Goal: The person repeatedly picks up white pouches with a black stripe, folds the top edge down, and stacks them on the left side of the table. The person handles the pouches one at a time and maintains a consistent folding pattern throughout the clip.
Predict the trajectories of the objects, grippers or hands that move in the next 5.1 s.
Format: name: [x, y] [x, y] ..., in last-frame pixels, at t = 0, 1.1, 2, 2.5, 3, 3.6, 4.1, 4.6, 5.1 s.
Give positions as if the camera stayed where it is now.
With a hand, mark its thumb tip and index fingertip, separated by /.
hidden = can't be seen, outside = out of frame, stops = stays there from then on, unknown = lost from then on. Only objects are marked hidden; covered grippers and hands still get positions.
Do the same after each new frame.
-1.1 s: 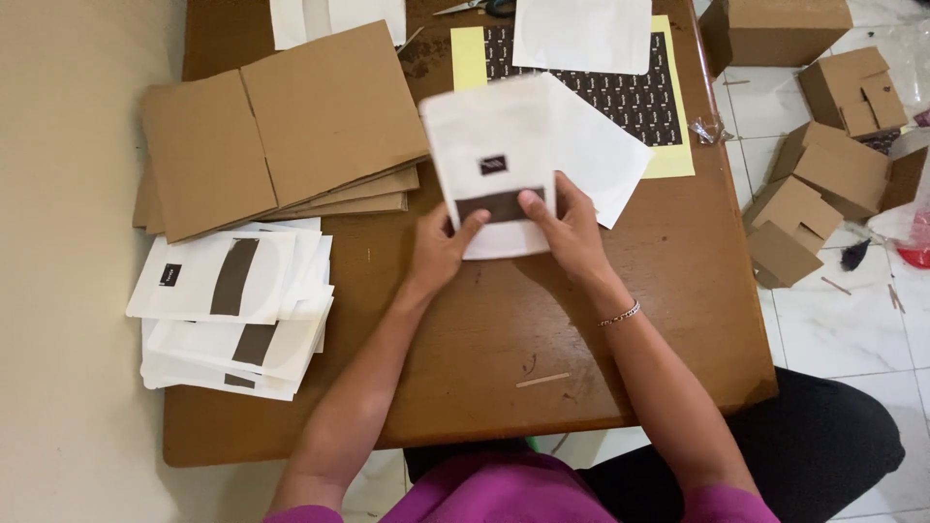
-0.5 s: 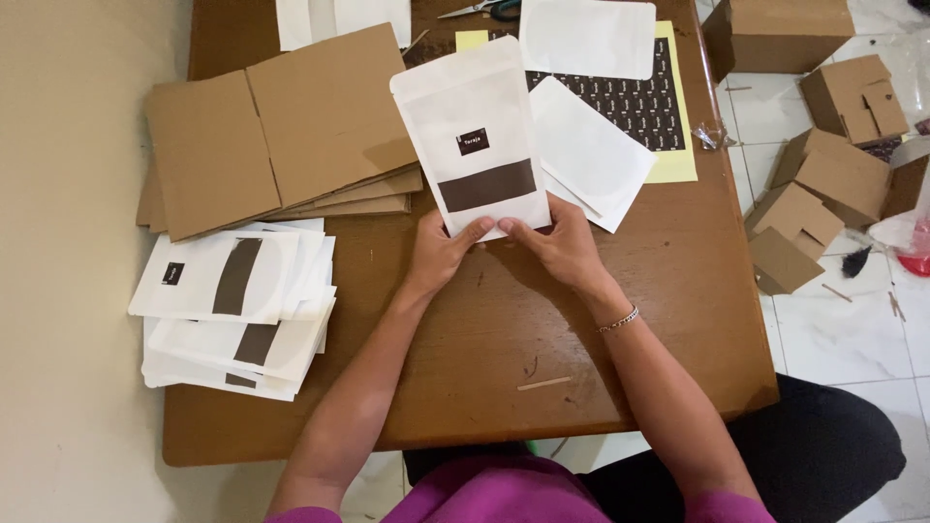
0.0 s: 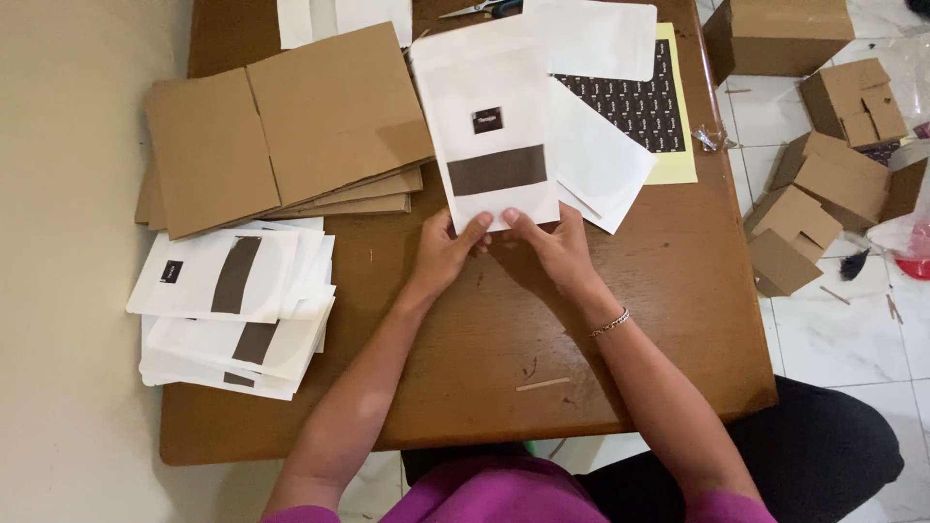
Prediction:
white pouch with black stripe and label: [487, 126] [489, 139] [481, 145] [505, 162] [499, 184] [501, 210] [491, 242] [496, 256] [468, 181]
left hand: [488, 215]/[484, 227] [492, 220]/[493, 252] [464, 198]/[465, 205] [492, 219]/[487, 208] [492, 219]/[492, 217] [497, 219]/[491, 230] [485, 206]/[477, 236] [474, 204]/[475, 232] [460, 208]/[458, 190]
right hand: [489, 212]/[494, 220] [519, 210]/[505, 234] [514, 205]/[516, 209] [514, 204]/[518, 202] [498, 219]/[507, 222] [505, 213]/[516, 225] [512, 208]/[516, 224] [525, 202]/[527, 222] [501, 233]/[504, 222]

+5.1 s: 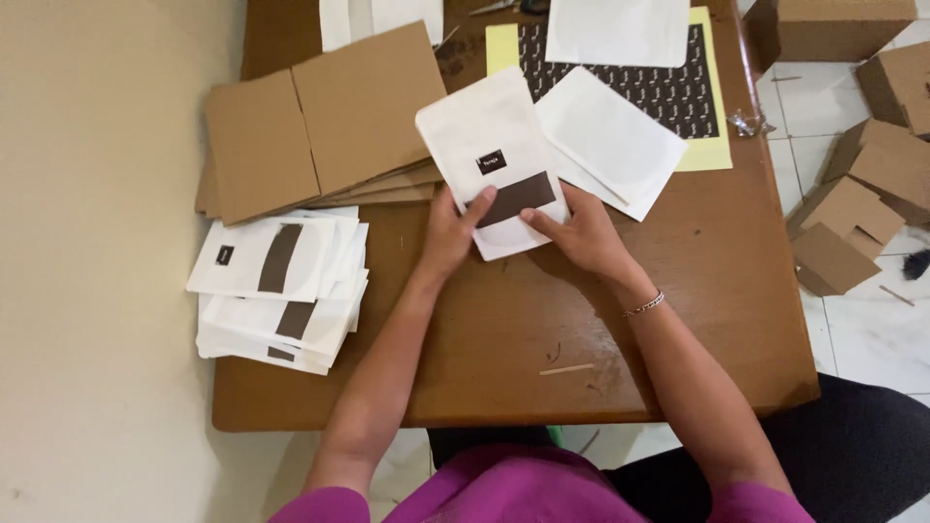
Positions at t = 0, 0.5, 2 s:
white pouch with black stripe and label: [493, 166] [156, 222] [267, 277]
left hand: [485, 192]/[483, 175] [182, 252]/[82, 271] [354, 256]/[322, 217]
right hand: [524, 215]/[527, 205] [613, 151]/[593, 156] [610, 155]/[591, 162]

